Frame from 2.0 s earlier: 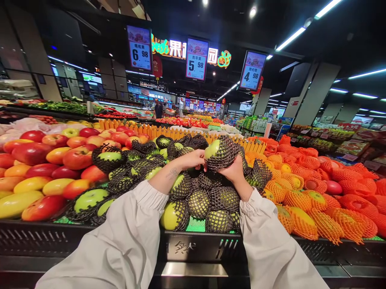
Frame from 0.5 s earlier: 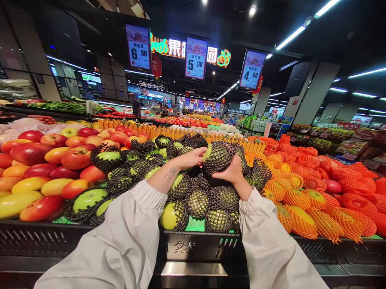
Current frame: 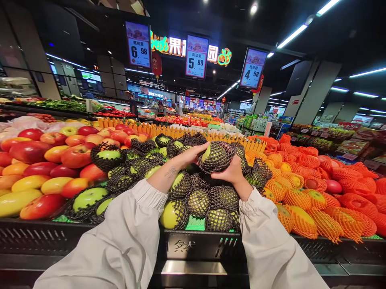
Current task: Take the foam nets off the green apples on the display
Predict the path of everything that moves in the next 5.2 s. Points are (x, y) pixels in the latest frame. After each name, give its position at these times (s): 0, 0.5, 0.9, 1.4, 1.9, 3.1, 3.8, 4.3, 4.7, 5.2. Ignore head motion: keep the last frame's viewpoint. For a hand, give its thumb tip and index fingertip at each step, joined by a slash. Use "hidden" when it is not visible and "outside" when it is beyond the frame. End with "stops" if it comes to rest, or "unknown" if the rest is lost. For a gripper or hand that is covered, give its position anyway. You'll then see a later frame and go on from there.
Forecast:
green apple in black foam net: (216, 157) (213, 159) (215, 159) (227, 150) (216, 155) (215, 150) (172, 121) (140, 129) (162, 135) (169, 157)
left hand: (212, 147)/(209, 154) (211, 146)/(212, 154) (214, 152)/(213, 152) (210, 159)/(208, 159) (206, 154)/(208, 151) (215, 165)/(214, 149) (172, 118)/(176, 122) (149, 126)/(135, 128) (171, 139)/(156, 131) (175, 166)/(176, 150)
right hand: (209, 172)/(216, 152) (207, 175)/(213, 154) (209, 172)/(216, 154) (218, 160)/(229, 150) (213, 166)/(220, 151) (214, 156)/(217, 150) (216, 154)/(213, 151) (220, 150)/(218, 151) (227, 148)/(224, 151) (226, 148)/(224, 152)

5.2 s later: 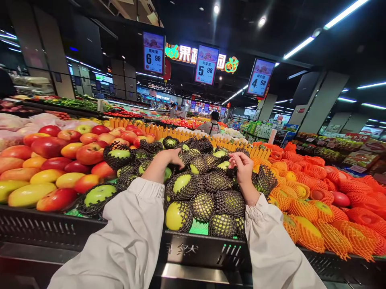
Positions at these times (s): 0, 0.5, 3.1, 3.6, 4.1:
right hand: (233, 154)/(230, 157) (244, 151)/(241, 153) (233, 153)/(232, 146) (225, 163)/(222, 151) (234, 157)/(236, 159)

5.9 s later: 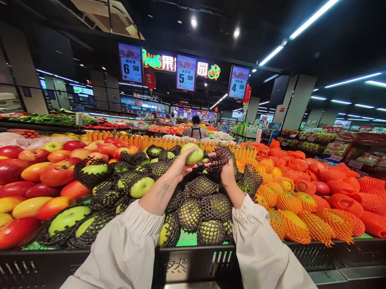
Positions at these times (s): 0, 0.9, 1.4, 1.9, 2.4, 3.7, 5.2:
green apple: (192, 154) (207, 166) (200, 156) (197, 154) (203, 161) (204, 163) (150, 135)
black foam net: (218, 158) (206, 163) (196, 158) (195, 156) (200, 160) (200, 161) (153, 137)
left hand: (196, 146)/(198, 150) (208, 156)/(211, 158) (192, 144)/(199, 148) (188, 141)/(196, 153) (198, 145)/(204, 153) (197, 149)/(191, 144) (152, 127)/(145, 125)
right hand: (216, 159)/(214, 153) (200, 172)/(206, 156) (203, 166)/(208, 153) (203, 166)/(207, 161) (203, 171)/(205, 148) (199, 176)/(206, 151) (201, 171)/(204, 162)

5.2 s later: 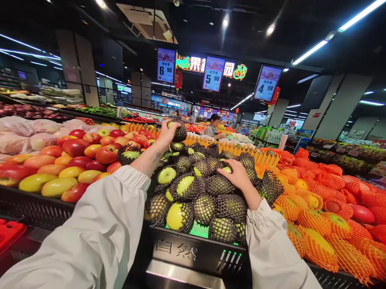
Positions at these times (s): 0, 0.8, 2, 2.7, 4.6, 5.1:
green apple: (176, 131) (159, 152) (156, 148) (151, 129) hidden hidden
black foam net: (179, 132) (161, 153) (158, 150) (151, 127) hidden hidden
green apple in black foam net: (226, 168) (226, 168) (226, 168) (226, 168) (264, 159) (258, 158)
left hand: (179, 124)/(173, 121) (168, 148)/(156, 145) (164, 142)/(155, 148) (161, 136)/(149, 127) unknown
right hand: (218, 170)/(222, 162) (223, 170)/(226, 160) (221, 172)/(230, 168) (224, 173)/(226, 164) (249, 158)/(262, 154) (244, 157)/(257, 153)

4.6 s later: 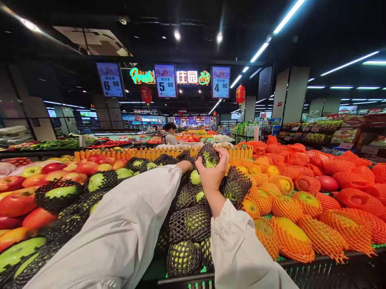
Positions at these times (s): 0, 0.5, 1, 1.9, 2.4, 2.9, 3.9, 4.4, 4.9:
green apple in black foam net: (208, 157) (206, 156) (189, 175) hidden hidden hidden hidden hidden hidden
pale green apple: hidden (189, 156) (184, 157) (170, 161) (169, 163) (170, 164) (168, 159) (173, 161) (173, 165)
black foam net: hidden (184, 141) (185, 144) (189, 150) (190, 160) (195, 163) hidden hidden (185, 168)
right hand: (203, 158)/(215, 150) (200, 159)/(211, 150) (186, 182)/(186, 170) (186, 166)/(193, 152) (189, 160)/(195, 164) (198, 161)/(198, 167) unknown

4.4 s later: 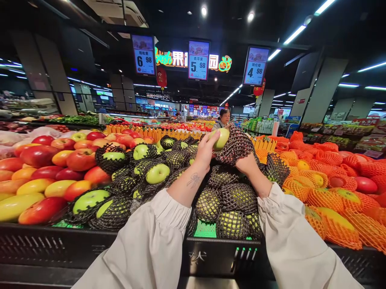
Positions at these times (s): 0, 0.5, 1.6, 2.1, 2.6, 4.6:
pale green apple: (221, 139) (224, 142) (218, 142) (224, 141) (231, 141) (224, 140)
black foam net: hidden (237, 146) (229, 144) (233, 143) (240, 142) (230, 143)
left hand: (221, 129)/(220, 133) (229, 132)/(227, 136) (219, 131)/(220, 138) (229, 134)/(222, 137) (234, 140)/(226, 139) (238, 142)/(227, 134)

